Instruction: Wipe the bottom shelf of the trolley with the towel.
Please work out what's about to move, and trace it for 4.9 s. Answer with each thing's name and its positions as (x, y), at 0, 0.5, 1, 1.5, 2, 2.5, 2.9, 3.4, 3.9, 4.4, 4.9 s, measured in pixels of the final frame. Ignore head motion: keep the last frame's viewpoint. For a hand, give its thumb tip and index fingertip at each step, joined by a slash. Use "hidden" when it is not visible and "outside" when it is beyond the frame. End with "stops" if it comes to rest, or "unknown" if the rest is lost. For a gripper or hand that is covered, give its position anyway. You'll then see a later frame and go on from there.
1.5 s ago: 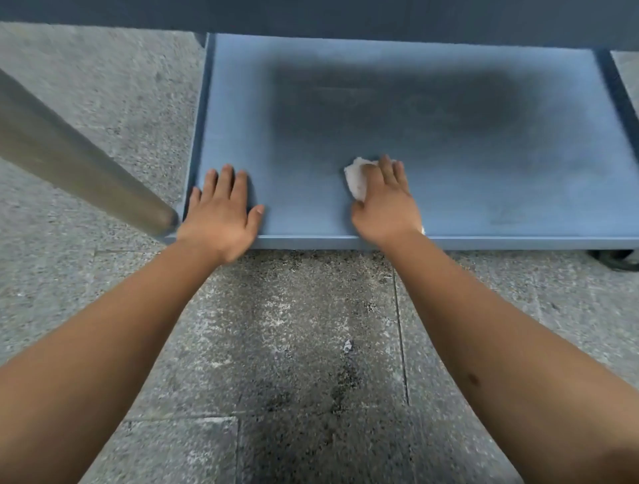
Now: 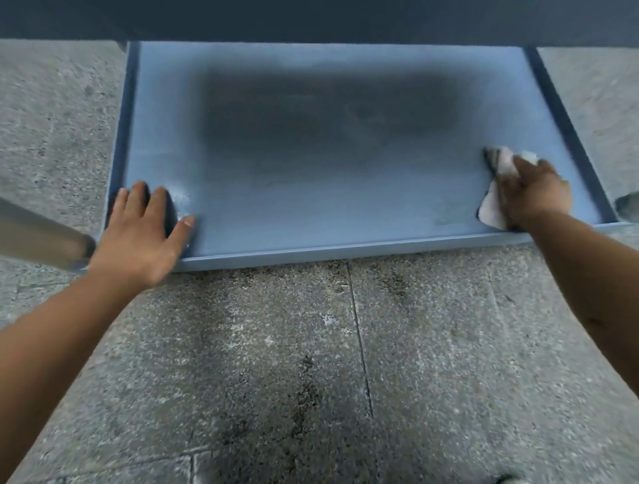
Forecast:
white towel: (502, 187) (461, 166) (364, 192) (535, 188) (453, 184) (397, 195) (378, 212) (378, 218) (369, 219) (361, 216) (409, 222)
left hand: (191, 218)/(165, 197) (329, 204)/(308, 165) (343, 214)/(328, 164) (343, 215)/(329, 170) (453, 185)/(431, 168) (402, 183)/(399, 180) (332, 183)/(336, 181) (356, 216)/(376, 179) (308, 246)/(324, 249) (337, 204)/(325, 198) (343, 215)/(349, 209)
right hand: (501, 172)/(515, 162) (450, 188)/(460, 157) (372, 203)/(366, 170) (533, 198)/(545, 181) (461, 187)/(459, 173) (405, 208)/(405, 181) (432, 187)/(420, 195) (408, 194)/(417, 182) (421, 218)/(434, 222) (403, 202)/(411, 201) (465, 219)/(477, 199)

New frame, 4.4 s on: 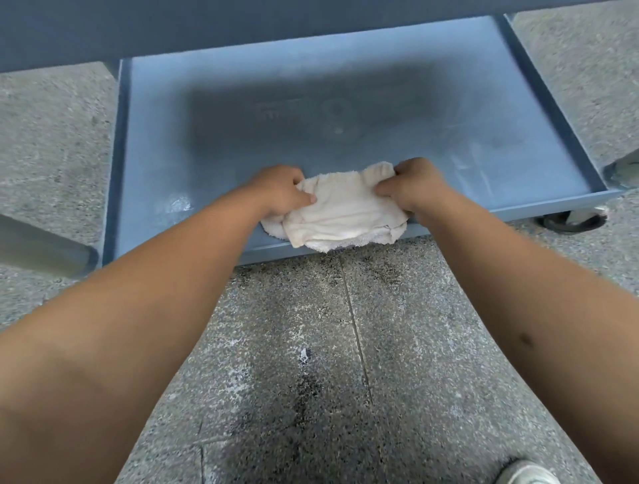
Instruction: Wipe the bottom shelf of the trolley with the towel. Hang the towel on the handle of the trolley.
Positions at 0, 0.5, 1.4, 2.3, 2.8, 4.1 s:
white towel: (341, 208) (374, 207) hidden hidden hidden hidden
left hand: (315, 198)/(302, 193) (308, 205)/(314, 199) unknown
right hand: (378, 191)/(386, 189) (423, 198)/(430, 177) unknown

